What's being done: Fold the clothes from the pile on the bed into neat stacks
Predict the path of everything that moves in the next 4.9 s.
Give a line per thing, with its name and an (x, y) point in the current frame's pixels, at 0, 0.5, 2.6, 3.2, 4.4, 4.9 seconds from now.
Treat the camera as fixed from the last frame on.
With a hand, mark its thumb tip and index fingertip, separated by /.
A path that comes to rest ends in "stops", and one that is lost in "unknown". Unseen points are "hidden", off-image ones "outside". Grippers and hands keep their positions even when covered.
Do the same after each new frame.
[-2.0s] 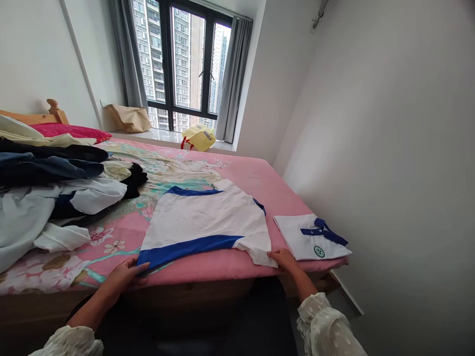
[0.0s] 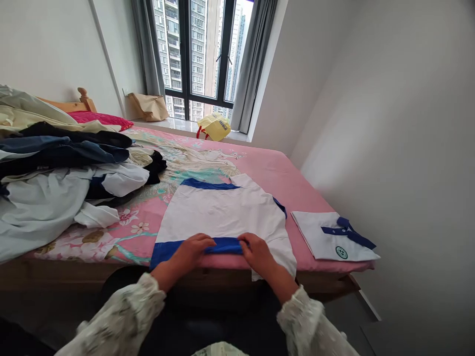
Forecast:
white polo shirt with blue side panels: (221, 214) (223, 215) (234, 214) (221, 213) (218, 220) (222, 226)
left hand: (203, 247)/(214, 245) (172, 235)/(172, 226) (279, 191)/(282, 187) (259, 209)/(262, 202) (263, 213)/(263, 202) (230, 198)/(231, 194)
right hand: (242, 244)/(236, 243) (278, 234)/(278, 226) unknown

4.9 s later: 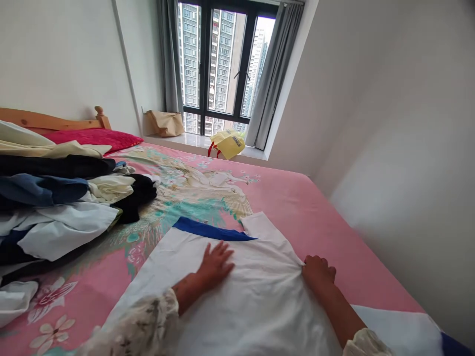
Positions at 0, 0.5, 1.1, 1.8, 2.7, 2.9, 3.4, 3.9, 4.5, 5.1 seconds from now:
white polo shirt with blue side panels: (219, 292) (214, 292) (213, 291) (216, 293) (216, 293) (216, 293) (223, 286) (216, 281) (216, 281) (222, 296)
left hand: (230, 265)/(233, 253) (182, 220)/(187, 216) (183, 218)/(184, 217) (191, 233)/(192, 222) (187, 251)/(190, 234) (191, 248)/(193, 233) (207, 269)/(213, 251) (189, 244)/(190, 229) (204, 259)/(206, 240) (229, 279)/(233, 262)
right hand: (308, 266)/(305, 264) (245, 224)/(249, 225) (257, 215)/(257, 215) (252, 243)/(256, 233) (277, 257)/(284, 248) (276, 250)/(284, 241) (305, 270)/(301, 260) (288, 270)/(292, 259) (277, 271)/(283, 258) (301, 260)/(296, 253)

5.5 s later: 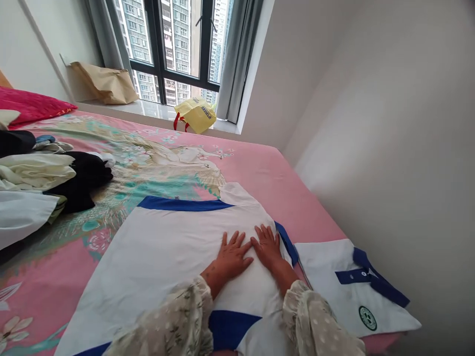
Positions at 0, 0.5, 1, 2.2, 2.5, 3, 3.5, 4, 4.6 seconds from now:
white polo shirt with blue side panels: (193, 255) (193, 255) (193, 255) (193, 255) (193, 255) (193, 255) (193, 255) (196, 275) (197, 269)
left hand: (252, 259)/(251, 240) (120, 276)/(115, 257) (95, 294)/(99, 270) (163, 284)/(176, 261) (173, 264)/(177, 245) (176, 292)/(177, 261) outside/(83, 343) outside outside
right hand: (255, 235)/(257, 226) (251, 241)/(256, 230) (248, 262)/(250, 247) (184, 275)/(186, 262) (182, 259)/(185, 243) (257, 275)/(265, 257) (302, 351)/(311, 322) outside outside

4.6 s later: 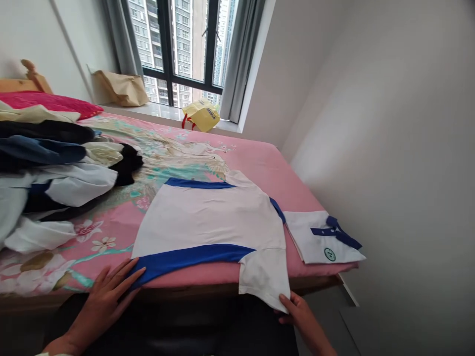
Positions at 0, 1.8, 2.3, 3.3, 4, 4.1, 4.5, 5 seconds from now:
white polo shirt with blue side panels: (212, 218) (212, 209) (212, 208) (211, 206) (210, 206) (209, 206) (210, 205) (214, 209)
left hand: (136, 288)/(145, 269) (149, 236)/(145, 233) (154, 232)/(147, 234) (159, 215)/(159, 210) (167, 232)/(170, 222) (167, 232)/(170, 222) (167, 232)/(170, 221) (156, 219)/(158, 213)
right hand: (279, 293)/(275, 294) (274, 227)/(276, 229) (272, 227)/(274, 230) (263, 204)/(264, 206) (280, 227)/(279, 230) (280, 228)/(278, 229) (281, 233)/(276, 227) (278, 232)/(275, 231)

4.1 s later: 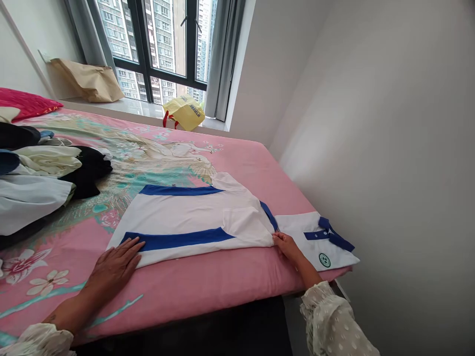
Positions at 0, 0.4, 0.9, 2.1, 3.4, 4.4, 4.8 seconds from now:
white polo shirt with blue side panels: (193, 218) (194, 217) (199, 221) (194, 216) (196, 216) (195, 228) (198, 229)
left hand: (139, 257)/(145, 242) (139, 257)/(144, 241) (125, 241)/(129, 232) (149, 251)/(154, 237) (119, 265)/(140, 250) (162, 203)/(163, 194) (153, 193)/(157, 185)
right hand: (273, 238)/(271, 238) (274, 243)/(269, 237) (271, 243)/(268, 241) (279, 231)/(276, 229) (278, 246)/(268, 238) (212, 198)/(212, 193) (220, 186)/(214, 177)

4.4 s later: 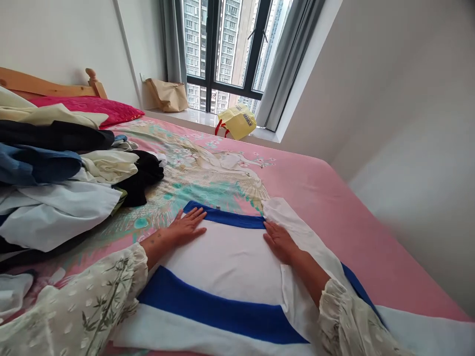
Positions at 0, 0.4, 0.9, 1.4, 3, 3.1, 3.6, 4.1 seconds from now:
white polo shirt with blue side panels: (237, 272) (241, 271) (241, 275) (246, 291) (235, 283) (237, 282) (254, 286) (231, 272)
left hand: (205, 226)/(207, 213) (196, 208)/(202, 198) (190, 212)/(194, 212) (167, 287)/(178, 275) (312, 292)/(311, 256) (309, 260)/(311, 255) (325, 243)/(309, 246) (309, 295)/(318, 293)
right hand: (266, 233)/(265, 222) (274, 213)/(267, 198) (291, 219)/(289, 218) (322, 282)/(308, 276) (328, 264)/(321, 258) (337, 264)/(332, 256) (296, 280)/(288, 258) (323, 266)/(315, 242)

